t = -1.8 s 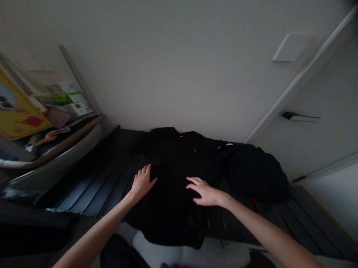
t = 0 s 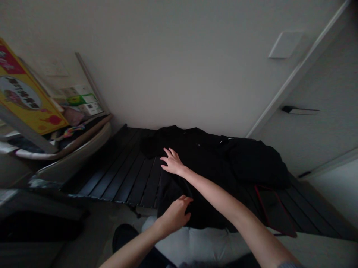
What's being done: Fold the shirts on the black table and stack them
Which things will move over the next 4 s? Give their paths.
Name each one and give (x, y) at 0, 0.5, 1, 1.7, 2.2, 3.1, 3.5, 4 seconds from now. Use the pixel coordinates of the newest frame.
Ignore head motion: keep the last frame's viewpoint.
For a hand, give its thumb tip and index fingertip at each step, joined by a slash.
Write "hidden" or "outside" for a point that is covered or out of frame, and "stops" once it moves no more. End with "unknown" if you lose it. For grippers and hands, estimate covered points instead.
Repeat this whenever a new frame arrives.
black shirt with small white logo: (193, 175) (190, 169) (198, 178) (202, 178) (202, 178) (197, 178) (195, 179) (193, 179)
left hand: (188, 215)/(195, 201) (186, 215)/(196, 205) (193, 220)/(204, 210) (187, 189)/(188, 174) (182, 192)/(182, 176) stops
right hand: (162, 167)/(161, 160) (147, 160)/(151, 149) (187, 147)/(195, 143) (209, 141)/(215, 137) (223, 143)/(222, 143) unknown

